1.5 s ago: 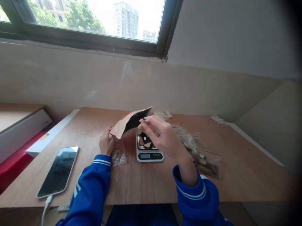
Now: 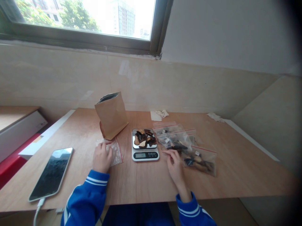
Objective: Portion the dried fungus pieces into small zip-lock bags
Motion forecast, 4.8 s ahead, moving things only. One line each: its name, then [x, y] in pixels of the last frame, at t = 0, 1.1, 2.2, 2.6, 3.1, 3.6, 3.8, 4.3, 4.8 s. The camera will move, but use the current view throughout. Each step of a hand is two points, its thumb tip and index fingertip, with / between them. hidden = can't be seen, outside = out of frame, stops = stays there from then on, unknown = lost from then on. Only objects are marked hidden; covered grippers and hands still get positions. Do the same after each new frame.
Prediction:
clear zip-lock bag with red seal: [114, 153] [127, 149] [125, 134] [127, 137] [127, 137] [127, 136] stops
thin tan fungus slice: hidden hidden hidden [149, 140] [149, 138] [161, 151] [163, 156] hidden hidden
left hand: [111, 148]/[111, 144] [127, 165]/[126, 150] [118, 136]/[116, 137] [119, 139]/[117, 139] [118, 139]/[118, 139] stops
right hand: [169, 157]/[163, 153] [131, 154]/[128, 153] [151, 140]/[149, 135] [149, 143]/[149, 138] [147, 140]/[148, 135] [161, 157]/[161, 148] [165, 162]/[162, 153] [157, 146]/[156, 138] [151, 142]/[151, 137]

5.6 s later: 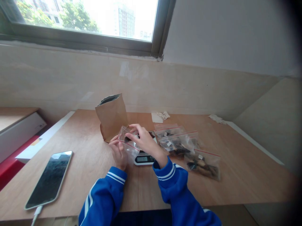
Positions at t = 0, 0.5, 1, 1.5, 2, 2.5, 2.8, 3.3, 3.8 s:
bunch of black and tan fungus pieces: [141, 141] [141, 141] [142, 143] [147, 133] [128, 130] hidden hidden hidden hidden
large tan fungus wedge: hidden hidden hidden hidden [146, 158] [140, 177] [140, 177] [142, 174] [142, 137]
left hand: [120, 143]/[120, 142] [114, 143]/[114, 143] [114, 143]/[115, 143] [116, 143]/[117, 143] [119, 143]/[120, 143] [119, 144]/[119, 143] [115, 144]/[116, 143] [113, 144]/[114, 144] [117, 145]/[119, 144]
right hand: [127, 134]/[129, 126] [138, 144]/[138, 137] [138, 144]/[139, 142] [146, 127]/[145, 129] [130, 124]/[127, 129] [127, 131]/[124, 132] [144, 131]/[138, 132] [142, 173]/[137, 169] [144, 133]/[139, 131]

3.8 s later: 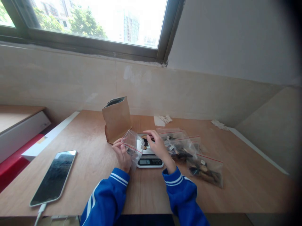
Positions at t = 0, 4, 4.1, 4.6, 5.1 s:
clear zip-lock bag with red seal: [133, 146] [129, 147] [130, 147] [134, 152] [144, 161]
left hand: [121, 146]/[122, 145] [118, 146]/[119, 145] [118, 146]/[119, 146] [120, 150]/[118, 148] [129, 151]/[131, 150]
right hand: [147, 136]/[143, 133] [143, 141]/[136, 141] [145, 143]/[142, 138] [144, 151]/[140, 149] [159, 154]/[152, 150]

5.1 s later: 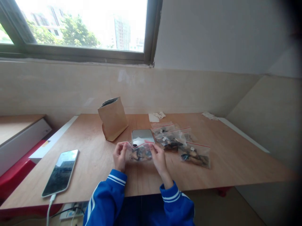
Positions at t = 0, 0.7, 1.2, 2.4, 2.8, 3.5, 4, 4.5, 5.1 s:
clear zip-lock bag with red seal: [139, 152] [142, 156] [144, 157] [144, 159] [144, 160] [143, 161] [143, 163] stops
left hand: [126, 144]/[127, 144] [126, 149]/[128, 148] [128, 150]/[130, 151] [131, 152]/[130, 151] [132, 154]/[133, 153] [134, 157]/[134, 155] [137, 158]/[136, 157] [136, 158]/[135, 157] [139, 160]/[138, 159]
right hand: [151, 144]/[146, 142] [156, 148]/[156, 148] [161, 149]/[157, 148] [158, 152]/[158, 151] [157, 152]/[157, 150] [156, 154]/[154, 154] [152, 158]/[150, 156] [152, 158]/[150, 157] [148, 157]/[146, 157]

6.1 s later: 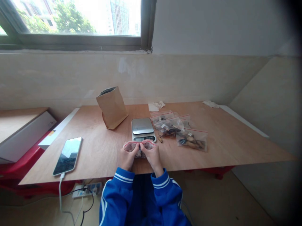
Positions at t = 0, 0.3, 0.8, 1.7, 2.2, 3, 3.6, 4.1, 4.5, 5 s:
brown paper pouch: [112, 108] [112, 108] [112, 108] [112, 107] [118, 112] [118, 112] [122, 112] stops
clear zip-lock bag with red seal: [140, 149] [142, 150] [153, 146] [173, 131] stops
thin tan fungus slice: [160, 139] [160, 139] [160, 140] [159, 141] [160, 132] hidden hidden hidden hidden hidden
left hand: [139, 144]/[138, 143] [138, 144]/[138, 143] [136, 132]/[146, 136] [115, 124]/[104, 117] [115, 125]/[112, 118] [114, 127]/[111, 117] [112, 127]/[103, 120] [112, 139]/[111, 136] [112, 139]/[112, 136] [112, 140]/[113, 137]

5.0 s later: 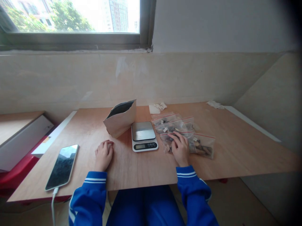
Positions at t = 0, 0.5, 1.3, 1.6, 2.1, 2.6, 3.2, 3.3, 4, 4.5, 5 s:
clear zip-lock bag with red seal: [176, 141] [175, 141] [132, 155] [138, 165] [138, 164] [141, 160] [131, 158] [128, 155] [125, 139] [125, 141] [124, 138]
left hand: [111, 147]/[112, 143] [110, 147]/[112, 145] [135, 151]/[136, 158] [138, 153]/[139, 162] [137, 154]/[138, 161] [133, 155]/[133, 166] [128, 148]/[136, 144] [124, 145]/[133, 141] [122, 137]/[124, 135] stops
right hand: [176, 141]/[169, 135] [180, 137]/[176, 137] [137, 154]/[131, 148] [139, 154]/[134, 149] [138, 156]/[140, 153] [153, 151]/[154, 153] [148, 144]/[150, 145] [143, 142]/[145, 142] [120, 145]/[118, 136] [122, 150]/[123, 144] [121, 144]/[120, 144]

